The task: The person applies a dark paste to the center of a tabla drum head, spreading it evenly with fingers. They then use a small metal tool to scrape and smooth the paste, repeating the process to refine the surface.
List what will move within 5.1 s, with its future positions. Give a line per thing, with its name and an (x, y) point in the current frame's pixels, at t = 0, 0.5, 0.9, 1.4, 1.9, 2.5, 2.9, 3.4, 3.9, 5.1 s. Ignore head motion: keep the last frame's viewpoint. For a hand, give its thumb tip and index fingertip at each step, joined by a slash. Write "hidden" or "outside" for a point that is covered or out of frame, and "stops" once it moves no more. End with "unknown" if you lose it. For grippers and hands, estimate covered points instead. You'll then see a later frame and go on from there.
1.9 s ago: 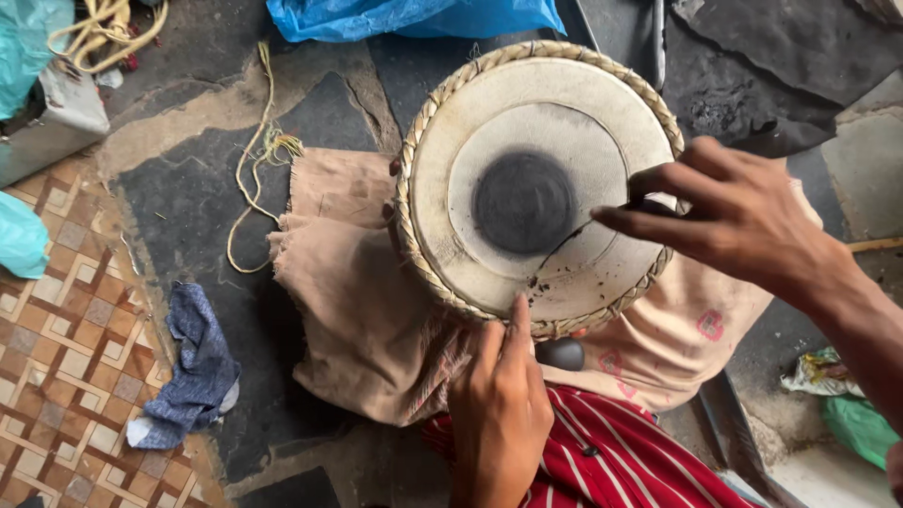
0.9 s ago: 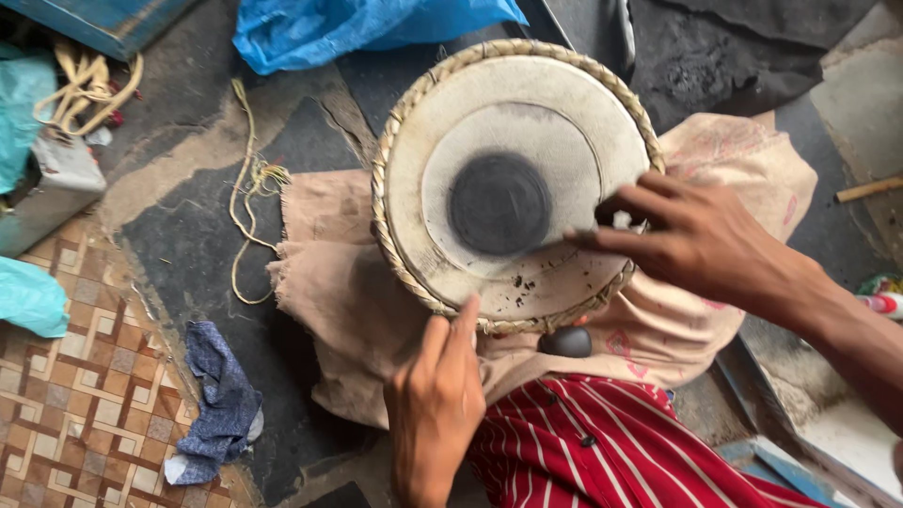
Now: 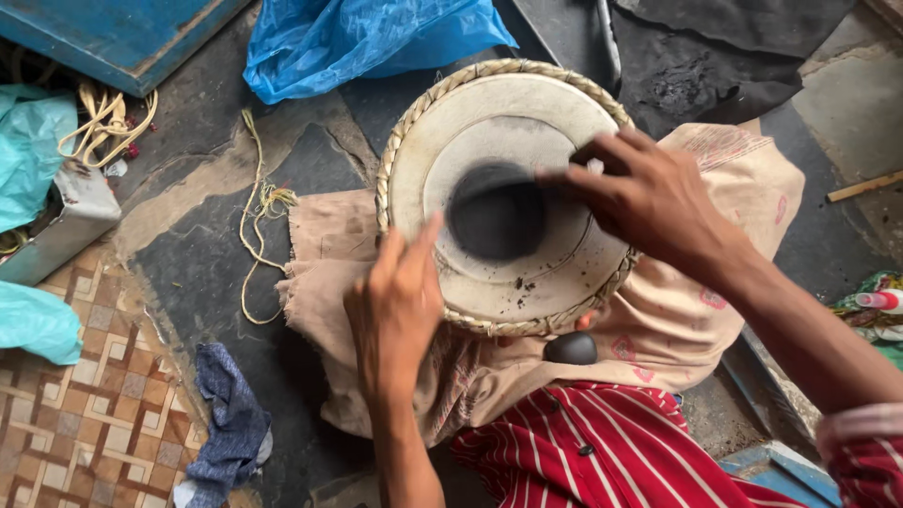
tabla drum with black center and braided rim: (508, 198) (508, 198) (508, 198) (508, 198) (508, 198) (475, 189) (377, 176) (396, 182) (454, 180) (526, 185)
thin curved metal scraper strip: (519, 181) (594, 193) (633, 183) (611, 185) (325, 280) (375, 222) stops
left hand: (425, 255)/(436, 217) (496, 312)/(505, 277) (548, 315)/(553, 281) (545, 313)/(544, 278) (350, 333)/(343, 320) (349, 325)/(283, 309) (243, 383)/(179, 311) (375, 290)/(313, 232) (311, 261)/(269, 227) (446, 223)/(381, 194)
right hand: (591, 200)/(554, 188) (618, 232)/(705, 169) (585, 257)/(660, 163) (740, 101)/(837, 38) (720, 114)/(720, 78) (557, 225)/(577, 146) (391, 199)/(398, 133) (443, 218)/(453, 169) (560, 213)/(574, 154) (559, 264)/(537, 207)

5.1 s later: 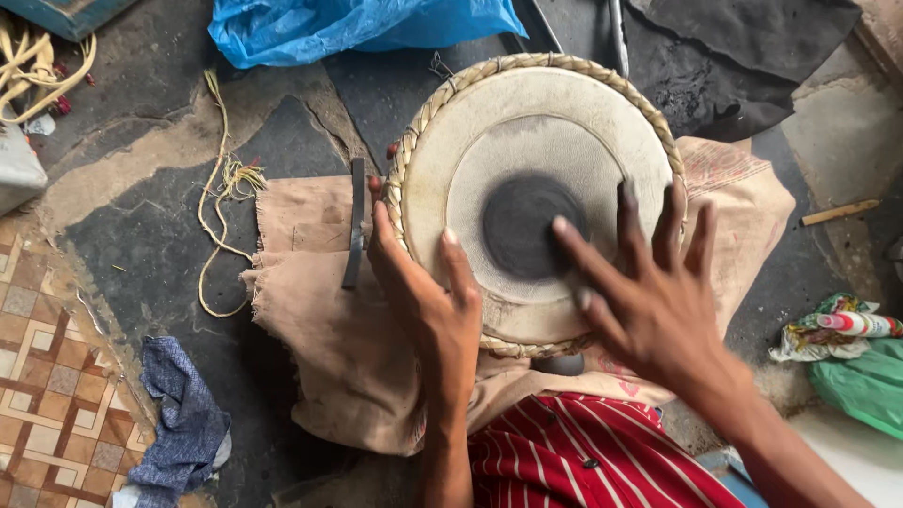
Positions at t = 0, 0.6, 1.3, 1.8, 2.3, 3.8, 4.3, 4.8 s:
right hand: (558, 285)/(539, 223) (550, 291)/(532, 228) (553, 266)/(537, 211) (562, 287)/(558, 222) (551, 298)/(541, 235) (554, 295)/(544, 238) (548, 279)/(536, 219) (527, 287)/(505, 232)

